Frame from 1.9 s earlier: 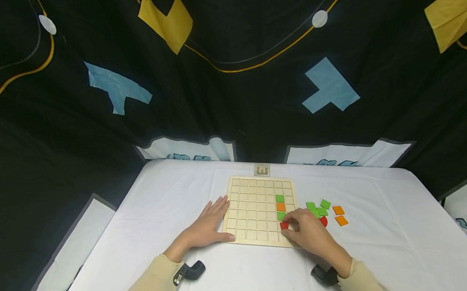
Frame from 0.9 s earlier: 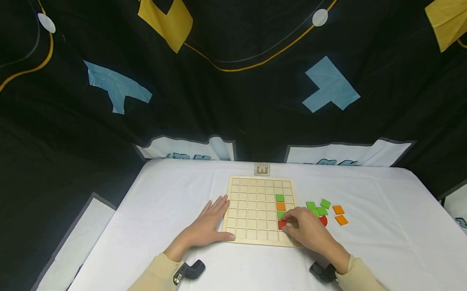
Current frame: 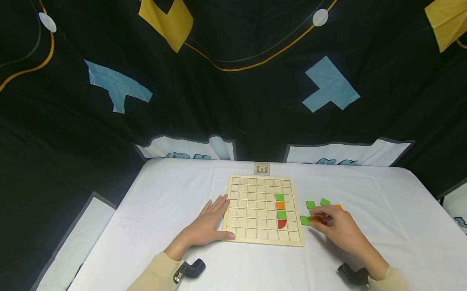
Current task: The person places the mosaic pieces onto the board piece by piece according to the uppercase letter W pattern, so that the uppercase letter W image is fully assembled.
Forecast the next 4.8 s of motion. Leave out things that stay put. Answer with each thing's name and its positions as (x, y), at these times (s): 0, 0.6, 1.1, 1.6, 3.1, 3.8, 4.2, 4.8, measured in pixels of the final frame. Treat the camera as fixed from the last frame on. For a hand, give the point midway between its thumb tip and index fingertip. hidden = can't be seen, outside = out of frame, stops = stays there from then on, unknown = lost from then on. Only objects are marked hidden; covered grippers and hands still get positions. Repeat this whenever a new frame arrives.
green square tile: (325, 202) (325, 202) (325, 202) (325, 202) (326, 202) (326, 201) (320, 200) (305, 202)
right hand: (304, 218) (322, 217) (324, 208) (322, 203) (322, 203) (323, 202) (316, 201) (301, 202)

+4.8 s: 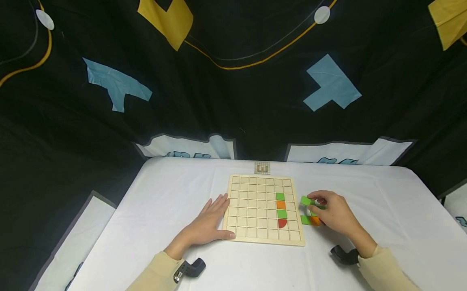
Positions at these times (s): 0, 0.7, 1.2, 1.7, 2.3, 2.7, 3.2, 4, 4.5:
green square tile: (306, 201) (290, 208) (281, 214) (277, 217) (275, 222) stops
right hand: (302, 202) (286, 208) (278, 213) (274, 217) (271, 221) (270, 222) (269, 222) (278, 217) (299, 212)

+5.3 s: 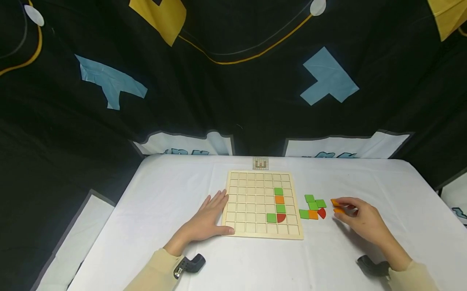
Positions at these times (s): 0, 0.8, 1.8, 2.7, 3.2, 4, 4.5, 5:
orange square tile: (339, 212) (340, 212) (339, 212) (324, 207) (307, 207) (285, 211) (274, 214) (266, 217)
right hand: (327, 208) (334, 211) (336, 212) (318, 207) (303, 208) (281, 210) (269, 214) (262, 217)

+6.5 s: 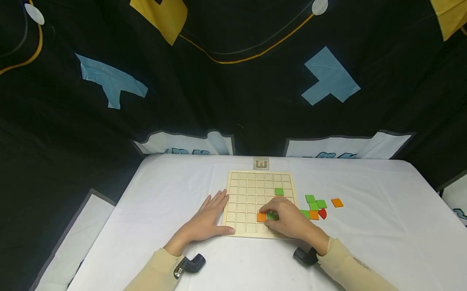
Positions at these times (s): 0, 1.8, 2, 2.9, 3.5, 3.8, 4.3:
green square tile: (310, 198) (310, 198) (310, 198) (308, 195) (308, 193) (307, 193) (299, 194)
right hand: (257, 216) (303, 195) (304, 194) (304, 194) (303, 193) (301, 192) (294, 194)

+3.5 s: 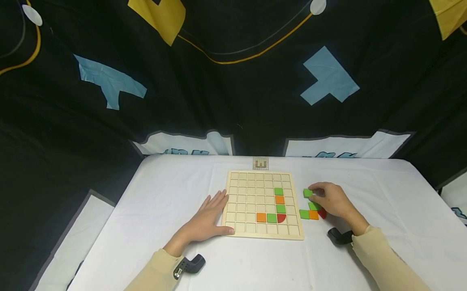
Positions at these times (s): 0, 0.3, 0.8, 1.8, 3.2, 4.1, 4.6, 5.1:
green square tile: (308, 193) (306, 193) (299, 194) (272, 202) (261, 207) stops
right hand: (302, 193) (301, 192) (293, 194) (266, 202) (255, 207) (265, 204) (289, 200) (313, 198)

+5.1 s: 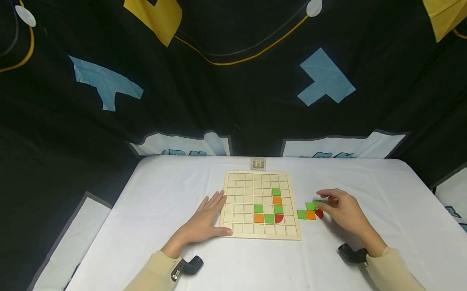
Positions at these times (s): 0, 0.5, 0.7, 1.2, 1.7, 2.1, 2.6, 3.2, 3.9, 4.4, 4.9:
orange square tile: (334, 202) (334, 202) (334, 202) (334, 203) (333, 202) (333, 203) (334, 200) (323, 195) (301, 196) (285, 197) (272, 199)
right hand: (310, 198) (324, 199) (326, 200) (328, 201) (328, 202) (329, 203) (330, 200) (317, 196) (297, 196) (280, 198) (268, 199)

